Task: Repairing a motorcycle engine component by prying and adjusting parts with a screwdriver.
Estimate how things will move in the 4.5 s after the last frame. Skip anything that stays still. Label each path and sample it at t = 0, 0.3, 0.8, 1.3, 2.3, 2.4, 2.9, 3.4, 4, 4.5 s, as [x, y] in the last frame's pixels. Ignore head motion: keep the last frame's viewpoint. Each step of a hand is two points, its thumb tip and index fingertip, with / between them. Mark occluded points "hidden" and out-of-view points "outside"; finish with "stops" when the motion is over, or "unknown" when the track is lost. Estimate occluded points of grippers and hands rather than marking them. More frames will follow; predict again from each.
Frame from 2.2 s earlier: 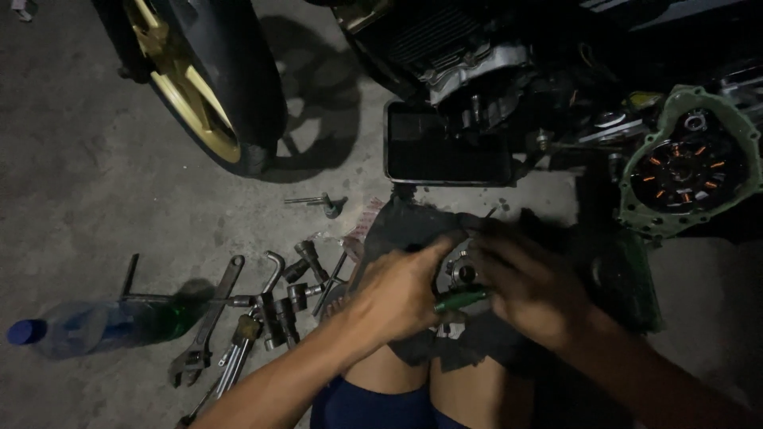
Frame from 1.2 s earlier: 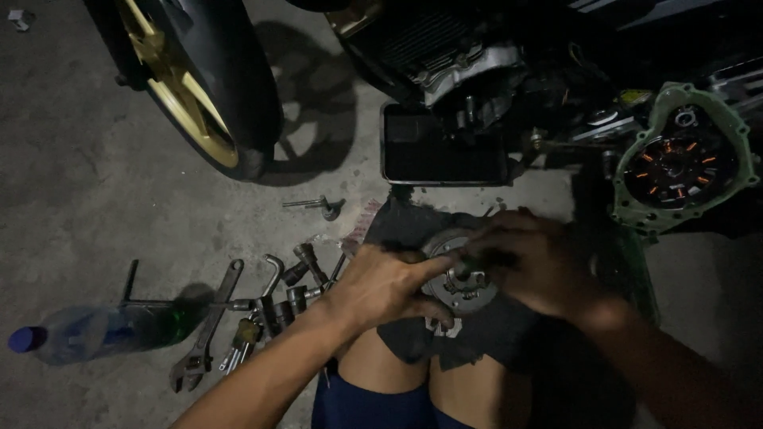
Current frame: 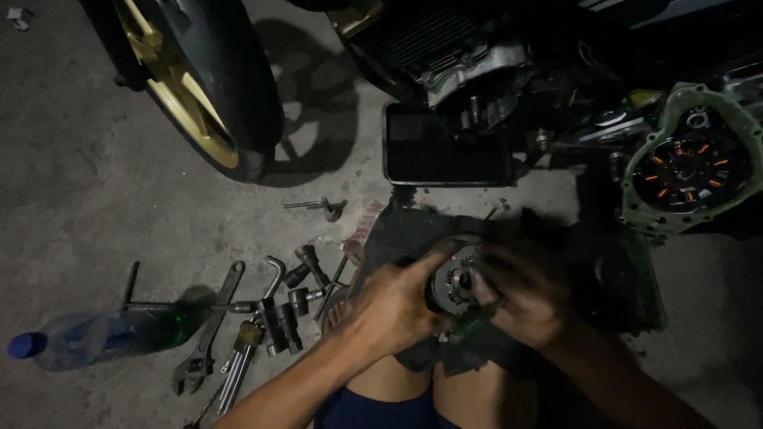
green-handled screwdriver: [475, 319] [473, 320] [475, 322] [474, 326] [471, 325] [471, 325] [467, 320] [485, 278] [472, 322] [474, 323]
left hand: [443, 319]/[455, 240] [442, 312]/[458, 242] [438, 319]/[452, 249] [440, 320]/[454, 244] [448, 317]/[456, 244] [442, 317]/[451, 247] [424, 312]/[450, 251] [447, 327]/[455, 239] [443, 322]/[456, 247] [440, 323]/[459, 250]
right hand: [480, 291]/[479, 261] [509, 308]/[484, 270] [487, 297]/[482, 262] [488, 285]/[503, 265] [488, 299]/[483, 278] [485, 292]/[479, 272] [486, 298]/[474, 280] [492, 299]/[473, 269] [489, 295]/[481, 268] [493, 299]/[482, 283]

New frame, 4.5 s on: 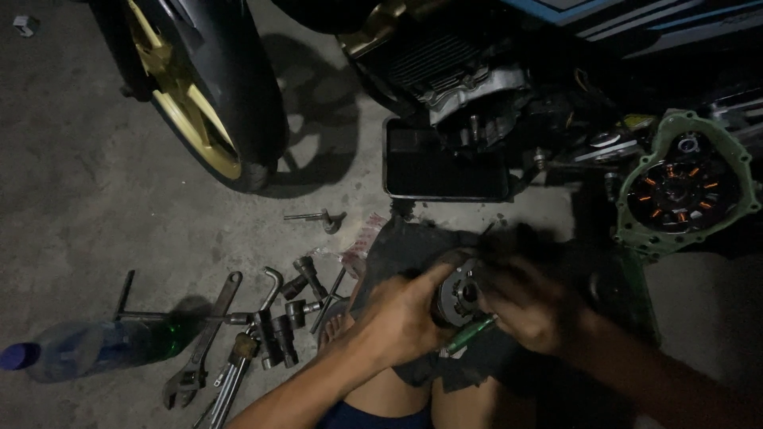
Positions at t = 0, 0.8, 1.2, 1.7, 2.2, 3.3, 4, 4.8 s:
green-handled screwdriver: [473, 332] [498, 268] [508, 271] [476, 324] [477, 331] [474, 328] [485, 320] [476, 317]
left hand: [441, 332]/[459, 260] [448, 339]/[456, 260] [451, 338]/[459, 255] [436, 326]/[458, 255] [446, 331]/[461, 255] [439, 327]/[462, 251] [455, 335]/[462, 252] [462, 334]/[463, 255]
right hand: [492, 309]/[481, 293] [494, 294]/[493, 267] [488, 287]/[481, 263] [488, 316]/[482, 283] [484, 313]/[477, 277] [484, 323]/[479, 287] [503, 326]/[506, 283] [497, 318]/[501, 289]

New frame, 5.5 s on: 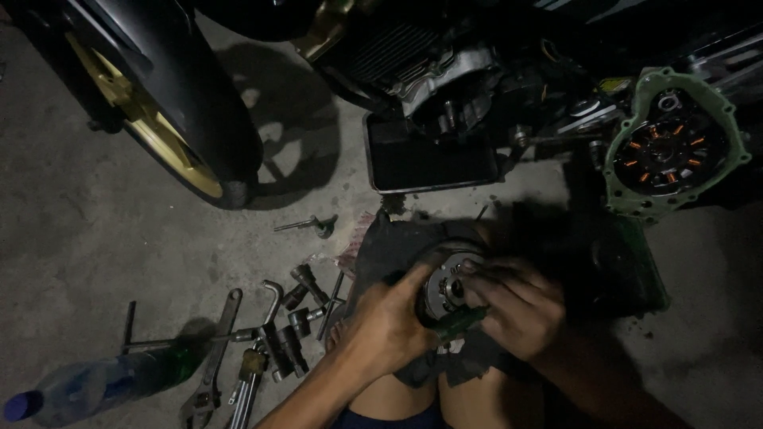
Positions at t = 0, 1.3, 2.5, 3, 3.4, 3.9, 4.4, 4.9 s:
green-handled screwdriver: [463, 321] [496, 334] [479, 312] [453, 312] [475, 307] [470, 294] [455, 308] [456, 307]
right hand: [468, 298]/[468, 277] [467, 291]/[475, 284] [464, 278]/[456, 245] [469, 286]/[459, 263] [482, 306]/[474, 258] [482, 284]/[464, 253] [474, 295]/[463, 276] [483, 307]/[463, 276]

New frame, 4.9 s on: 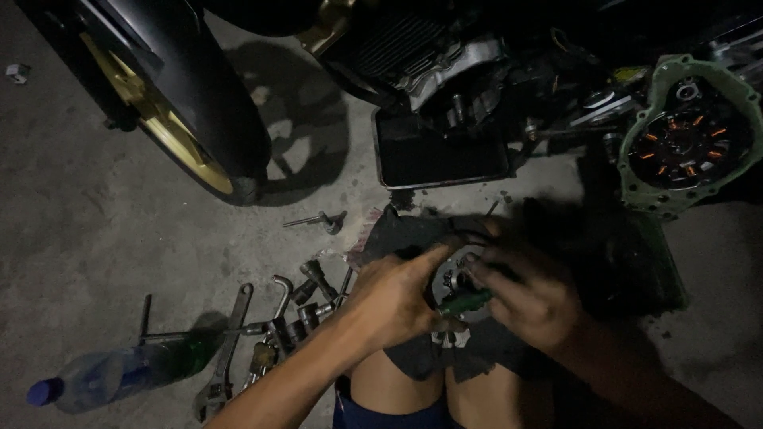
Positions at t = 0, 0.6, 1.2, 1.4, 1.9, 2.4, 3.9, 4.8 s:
left hand: [445, 326]/[454, 245] [436, 321]/[451, 249] [446, 323]/[452, 257] [448, 321]/[454, 260] [447, 321]/[454, 253] [455, 328]/[457, 252] [450, 327]/[455, 253] [456, 329]/[457, 247]
right hand: [496, 302]/[475, 270] [482, 288]/[481, 261] [483, 295]/[472, 261] [488, 297]/[475, 264] [488, 282]/[457, 245] [488, 280]/[470, 260] [502, 292]/[475, 264] [481, 293]/[474, 248]

